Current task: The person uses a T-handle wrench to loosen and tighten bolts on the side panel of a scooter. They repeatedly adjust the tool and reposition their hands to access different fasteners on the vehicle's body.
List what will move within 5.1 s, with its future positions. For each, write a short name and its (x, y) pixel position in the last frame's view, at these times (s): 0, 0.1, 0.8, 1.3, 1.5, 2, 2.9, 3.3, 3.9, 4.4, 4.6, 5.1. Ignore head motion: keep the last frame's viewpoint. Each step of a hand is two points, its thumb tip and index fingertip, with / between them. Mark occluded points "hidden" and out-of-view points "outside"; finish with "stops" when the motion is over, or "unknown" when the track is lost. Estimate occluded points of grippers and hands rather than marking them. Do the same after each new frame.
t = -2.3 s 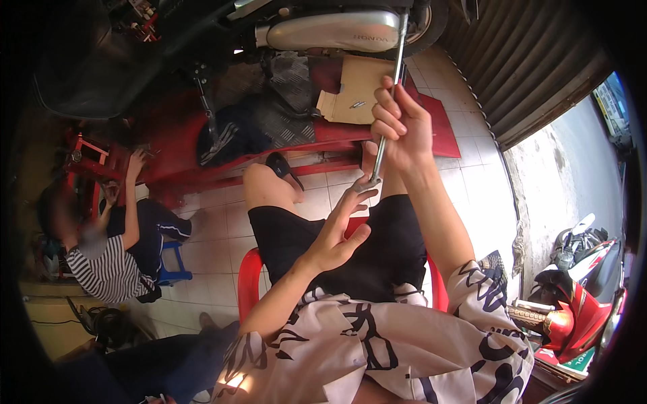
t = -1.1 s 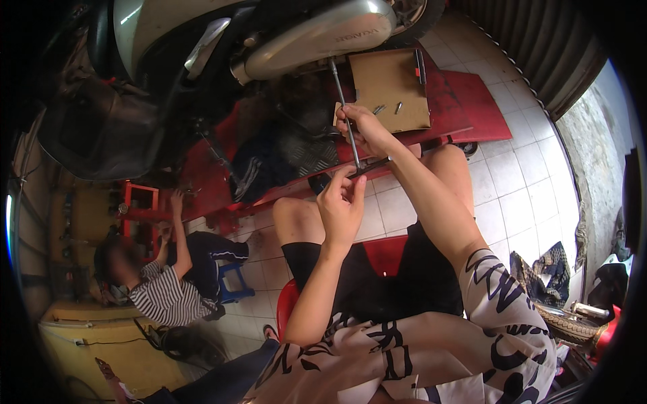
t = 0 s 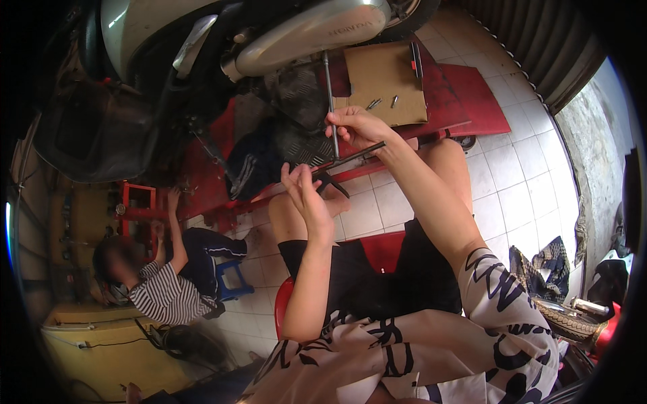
metal T-handle wrench: (333, 113) (334, 112) (372, 114) (387, 106) (387, 108) (384, 95) (397, 82) (390, 78) (388, 77) (392, 76) (391, 77) (381, 85)
small silver bolt: hidden hidden hidden (349, 96) (364, 109) hidden hidden hidden hidden hidden hidden hidden
left hand: (298, 167)/(292, 160) (285, 167)/(282, 161) (325, 55)/(320, 53) (349, 96)/(348, 100) (356, 100)/(356, 101) (370, 130)/(369, 119) (420, 122)/(415, 125) (414, 113)/(413, 120) (406, 121)/(414, 125) (416, 113)/(416, 136) (408, 106)/(404, 141) (366, 121)/(388, 150)
right hand: (329, 113)/(330, 121) (331, 111)/(334, 121) (360, 105)/(361, 116) (386, 93)/(373, 100) (390, 92)/(373, 99) (383, 77)/(373, 88) (390, 71)/(384, 84) (382, 73)/(378, 86) (378, 72)/(381, 86) (379, 67)/(377, 81) (377, 69)/(373, 81) (372, 80)/(376, 95)

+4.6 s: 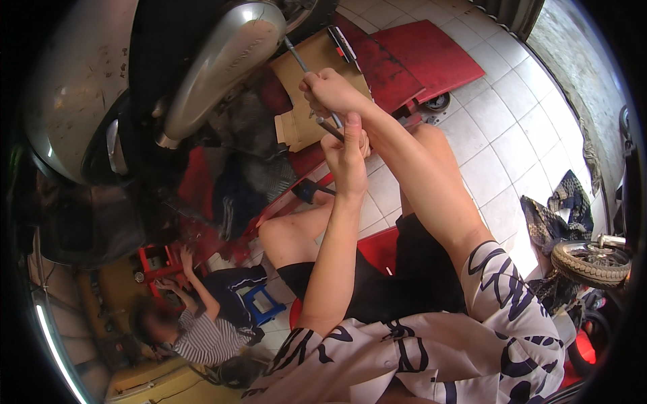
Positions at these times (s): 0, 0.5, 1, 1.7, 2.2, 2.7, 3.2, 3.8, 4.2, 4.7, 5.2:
metal T-handle wrench: (314, 85) (311, 93) (313, 89) (303, 90) (299, 89) (299, 91) (306, 88) (309, 79) (318, 69) (302, 66) (309, 93)
left hand: (334, 120)/(350, 154) (305, 144)/(339, 166) (278, 149)/(305, 129) (357, 126)/(384, 135) (320, 151)/(308, 137) (322, 137)/(320, 149) (336, 143)/(320, 132) (297, 132)/(292, 127) (348, 134)/(344, 140) (324, 137)/(314, 121) (365, 151)/(362, 147)
right hand: (303, 77)/(303, 92) (303, 89)/(315, 102) (319, 78)/(316, 91) (306, 74)/(303, 88) (303, 69)/(300, 89) (305, 77)/(294, 85) (310, 66)/(306, 83) (324, 61)/(325, 73) (333, 52)/(330, 69) (333, 57)/(329, 74) (317, 76)/(314, 93)

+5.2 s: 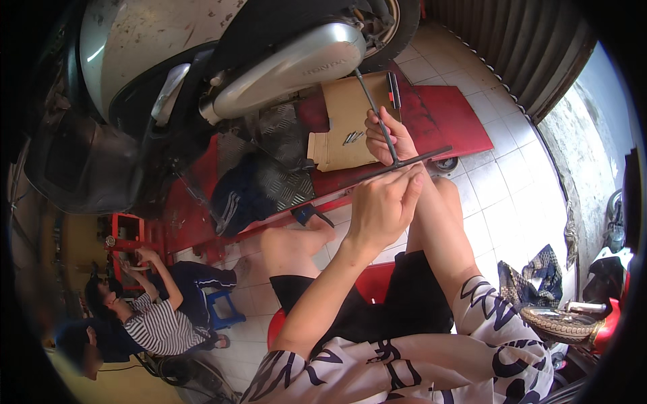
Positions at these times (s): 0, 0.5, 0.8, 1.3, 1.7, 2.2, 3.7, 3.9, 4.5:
metal T-handle wrench: (379, 119) (382, 115) (373, 117) (370, 117) (373, 117) (364, 120) (363, 127) (361, 123) (369, 126)
left hand: (416, 177)/(411, 174) (388, 199)/(369, 173) (427, 192)/(410, 146) (430, 201)/(414, 157) (418, 211)/(395, 177) (363, 172)/(358, 154) (422, 201)/(382, 156) (420, 217)/(395, 175) (401, 191)/(345, 163)
right hand: (384, 108)/(378, 120) (386, 100)/(374, 109) (375, 102)/(365, 110) (370, 98)/(360, 105) (372, 94)/(362, 101) (365, 97)/(356, 106) (361, 112)/(355, 120) (362, 107)/(356, 115) (368, 106)/(363, 115)

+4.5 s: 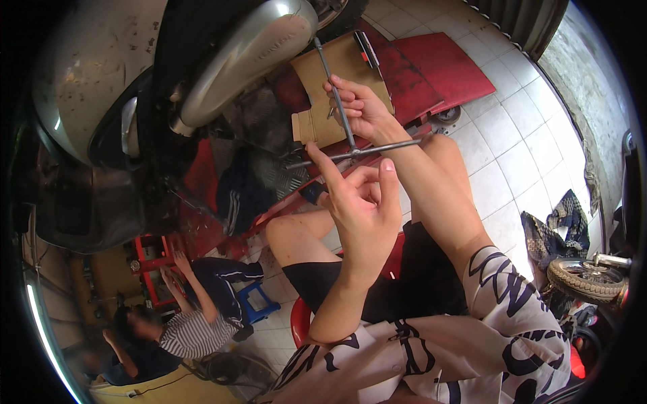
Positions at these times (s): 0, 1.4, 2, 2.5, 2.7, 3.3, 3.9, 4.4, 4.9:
metal T-handle wrench: (337, 98) (405, 72) (402, 62) (333, 83) (261, 121) (204, 148) (209, 141) (201, 134) (189, 152)
left hand: (384, 166)/(315, 147) (341, 105)/(339, 108) (385, 127)/(381, 115) (395, 177)/(395, 156) (328, 196)/(320, 184) (238, 202)/(228, 195) (237, 197)/(234, 193) (240, 190)/(225, 191) (203, 189)/(212, 188)
right hand: (335, 75)/(332, 86) (390, 49)/(402, 67) (395, 45)/(406, 64) (331, 74)/(341, 103) (256, 115)/(265, 135) (200, 123)/(203, 139) (208, 114)/(211, 127) (201, 107)/(203, 119) (195, 118)/(195, 136)

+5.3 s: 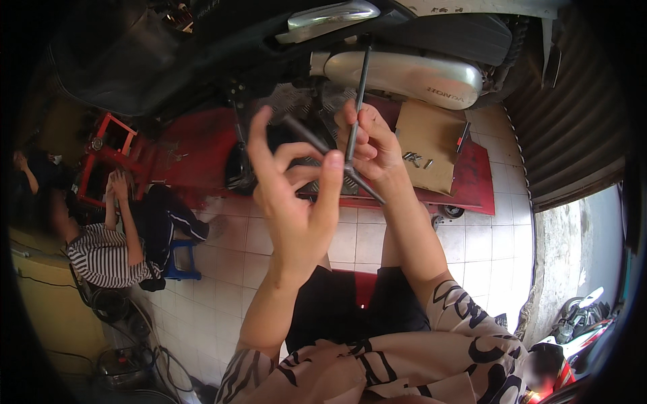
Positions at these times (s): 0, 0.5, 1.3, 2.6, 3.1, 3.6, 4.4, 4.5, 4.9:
metal T-handle wrench: (358, 106) (359, 97) (374, 119) (401, 131) (401, 128) (407, 128) (427, 139) stops
left hand: (314, 147)/(305, 115) (373, 201)/(359, 143) (363, 227)/(321, 186) (397, 235)/(366, 187) (386, 239)/(357, 194) (404, 251)/(385, 208) (453, 260)/(453, 212) (441, 259)/(424, 206) (445, 273)/(440, 228)
right hand: (368, 109)/(353, 120) (353, 96)/(344, 112) (378, 101)/(366, 116) (404, 102)/(394, 110) (403, 102)/(395, 108) (411, 103)/(405, 107) (427, 102)/(420, 105) stops

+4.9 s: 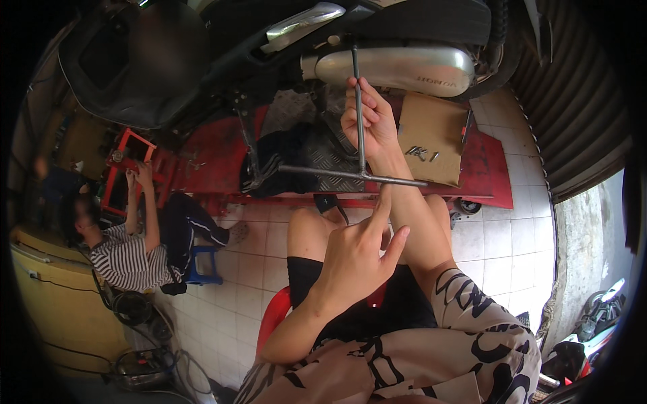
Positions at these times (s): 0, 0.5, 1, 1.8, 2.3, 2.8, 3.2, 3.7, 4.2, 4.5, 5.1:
metal T-handle wrench: (359, 107) (362, 110) (352, 112) (358, 171) (352, 187) (360, 171) (396, 122) (406, 109) (405, 99) (403, 93) (385, 99)
left hand: (402, 232)/(385, 183) (391, 219)/(378, 188) (338, 167)/(360, 187) (347, 55)/(334, 49) (398, 114)/(393, 112) (418, 160)/(425, 141) (360, 198)/(354, 156) (410, 171)/(415, 164) (395, 110)/(392, 168) (353, 108)/(393, 159) (319, 163)/(309, 139)
right hand: (366, 80)/(356, 81) (367, 81)/(358, 80) (352, 97)/(345, 117) (354, 174)/(362, 195) (347, 193)/(357, 208) (365, 183)/(369, 194) (398, 111)/(398, 140) (408, 85)/(399, 105) (408, 74)/(396, 89) (404, 76)/(389, 90) (390, 98)/(376, 113)

